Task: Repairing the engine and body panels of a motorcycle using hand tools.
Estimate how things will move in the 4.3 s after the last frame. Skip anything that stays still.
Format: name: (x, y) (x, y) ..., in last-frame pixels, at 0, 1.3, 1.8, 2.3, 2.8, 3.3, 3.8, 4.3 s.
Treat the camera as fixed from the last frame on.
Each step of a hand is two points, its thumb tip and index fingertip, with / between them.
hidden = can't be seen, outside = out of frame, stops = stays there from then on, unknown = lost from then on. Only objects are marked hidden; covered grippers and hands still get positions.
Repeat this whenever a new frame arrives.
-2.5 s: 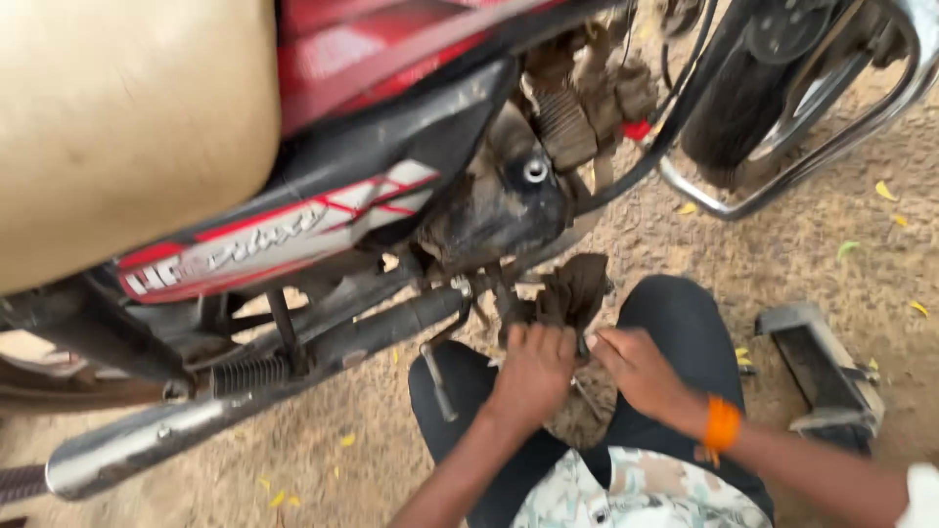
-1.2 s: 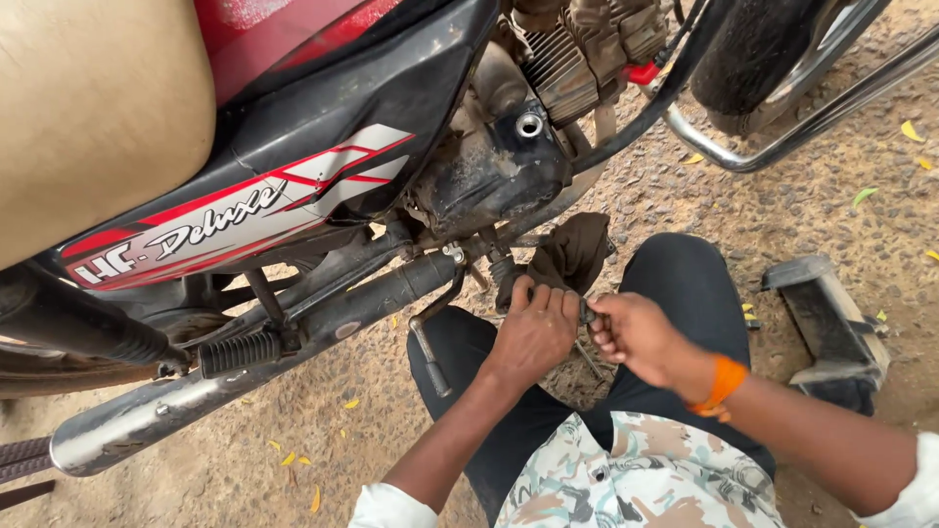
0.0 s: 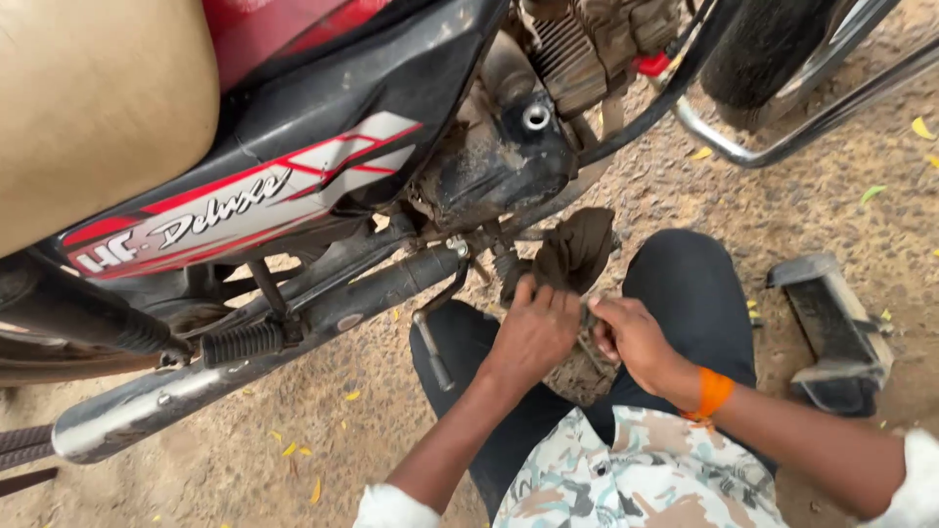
oil dipstick with black cap: (587, 312) (590, 300) (646, 235) (769, 176) (616, 304) (660, 316) (675, 94) (628, 57)
dirty brown rag: (575, 252) (579, 248) (587, 264) (584, 268) (592, 265) (565, 263) (552, 265) (553, 270)
left hand: (566, 318)/(565, 310) (582, 311)/(564, 301) (582, 315)/(564, 315) (539, 297)/(533, 307) (581, 272)/(588, 276) (503, 251)/(516, 251) (533, 302)/(514, 263) (570, 303)/(555, 278)
right hand: (595, 319)/(618, 316) (595, 294)/(605, 300) (659, 236)/(652, 216) (796, 180)/(788, 160) (635, 305)/(622, 303) (675, 313)/(659, 319) (664, 111)/(689, 72) (615, 71)/(626, 41)

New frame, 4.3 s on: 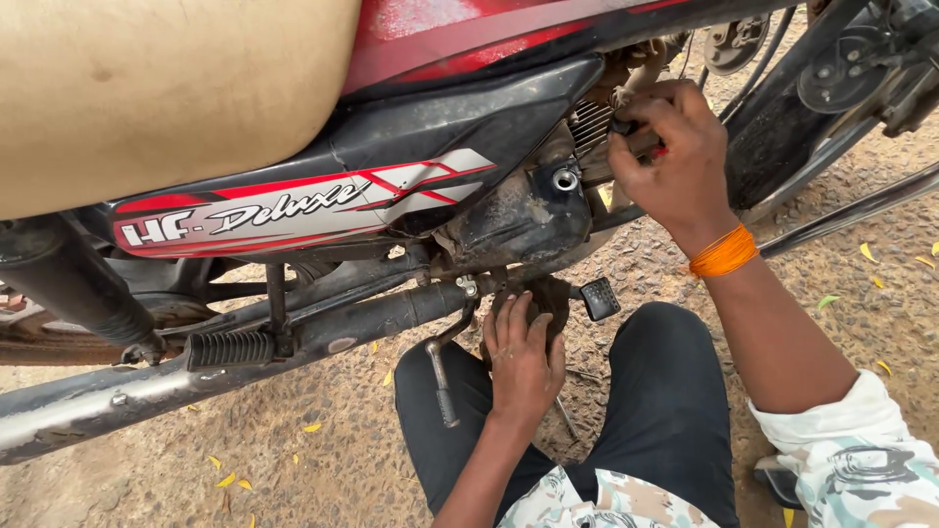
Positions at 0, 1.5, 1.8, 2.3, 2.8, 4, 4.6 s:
oil dipstick with black cap: (624, 128) (555, 178) (564, 184) (578, 180) (620, 151) (664, 147) (681, 156)
dirty brown rag: (543, 305) (524, 316) stops
left hand: (558, 336)/(545, 313) (558, 199)/(537, 190) (568, 200)/(555, 200) (550, 200)/(545, 200) (554, 200)/(551, 202) (552, 199)/(549, 205) (555, 203)/(550, 215)
right hand: (613, 137)/(622, 116) (562, 188)/(569, 162) (566, 193)/(571, 167) (569, 182)/(582, 165) (614, 159)/(638, 149) (658, 152)/(686, 155) (695, 158)/(741, 163)

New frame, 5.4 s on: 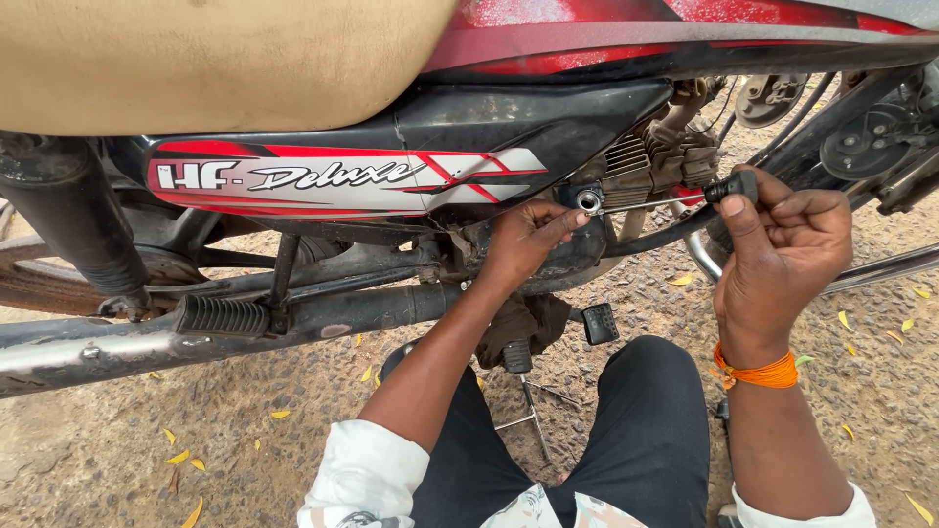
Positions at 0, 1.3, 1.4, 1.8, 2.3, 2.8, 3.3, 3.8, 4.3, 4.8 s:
oil dipstick with black cap: (722, 191) (797, 197) (802, 199) (799, 202) (781, 207) (784, 206) (684, 188) (611, 209) stops
dirty brown rag: (525, 324) (525, 324) (525, 324) (525, 324) (525, 324) (525, 324) (564, 317) (568, 323) (588, 324) (570, 343)
left hand: (583, 218)/(576, 226) (600, 228)/(603, 233) (603, 232)/(607, 235) (607, 236)/(608, 238) (607, 234)/(607, 236) (603, 238)/(599, 240) (532, 368)/(545, 349) (552, 343)/(565, 334) (603, 378)/(588, 366) (601, 403)/(589, 395)
right hand: (736, 194)/(779, 207) (814, 203)/(857, 227) (816, 210)/(863, 230) (818, 206)/(859, 228) (802, 208)/(844, 228) (803, 206)/(847, 222) (674, 196)/(705, 191) (635, 212)/(627, 190) (613, 200)/(629, 196) (614, 205)/(627, 202)

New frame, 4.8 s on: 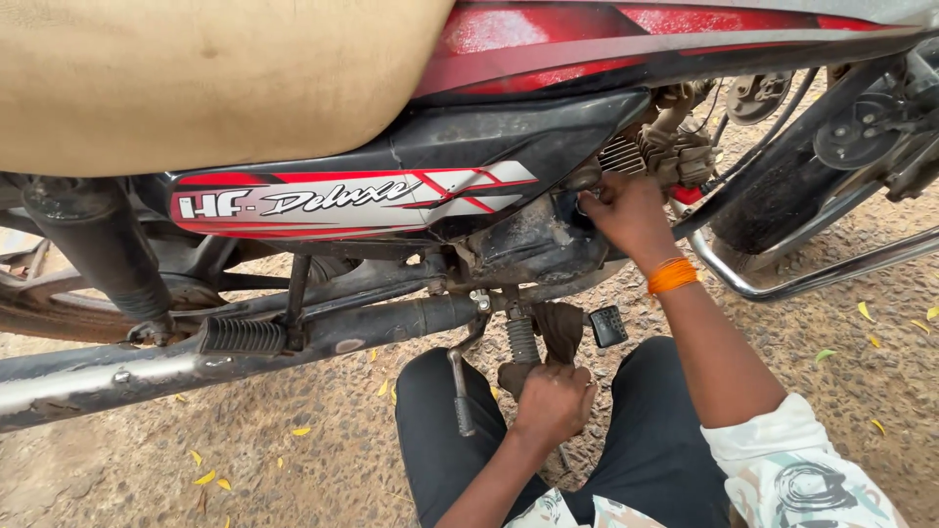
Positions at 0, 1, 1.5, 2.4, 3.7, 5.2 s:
oil dipstick with black cap: (585, 198) (587, 220) (562, 214) (545, 196) (552, 180) (570, 184)
dirty brown rag: (555, 334) (572, 355) (545, 354) (532, 330) (548, 340) (548, 340)
left hand: (589, 391)/(577, 385) (596, 423)/(588, 415) (568, 418)/(561, 406) (557, 391)/(547, 381) (536, 225)/(521, 200) (521, 240)/(512, 217)
right hand: (584, 198)/(597, 194) (591, 215)/(594, 217) (562, 213)/(570, 201) (543, 185)/(553, 197) (549, 191)/(553, 174) (640, 420)/(645, 408)

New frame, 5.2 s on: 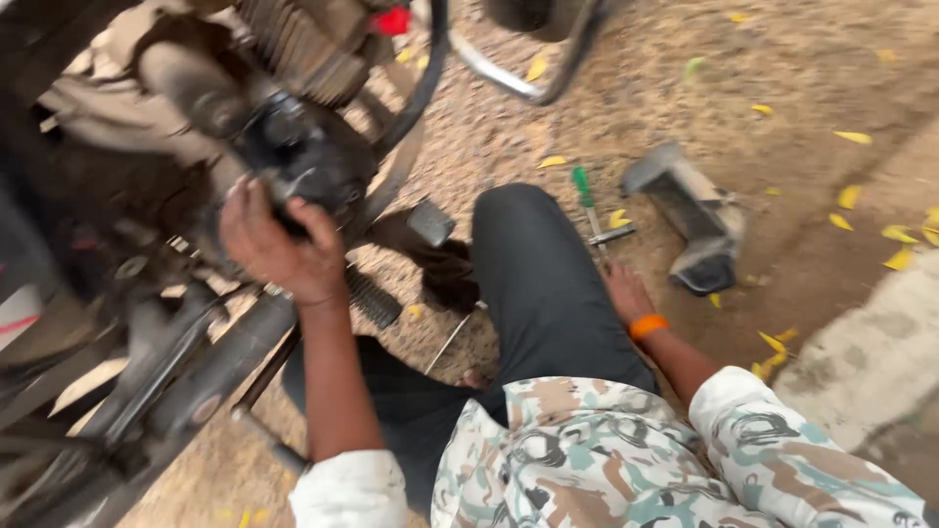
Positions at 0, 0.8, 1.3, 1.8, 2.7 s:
metal pliers: hidden (580, 239) (635, 238) (711, 238) (334, 36)
left hand: (288, 199)/(254, 179) (289, 197)/(246, 177) (286, 197)/(247, 175) (296, 185)/(261, 162) (298, 171)/(266, 146)
right hand: (604, 284)/(609, 268) (669, 240)/(658, 228) (667, 269)/(657, 260) (708, 274)/(707, 256) outside

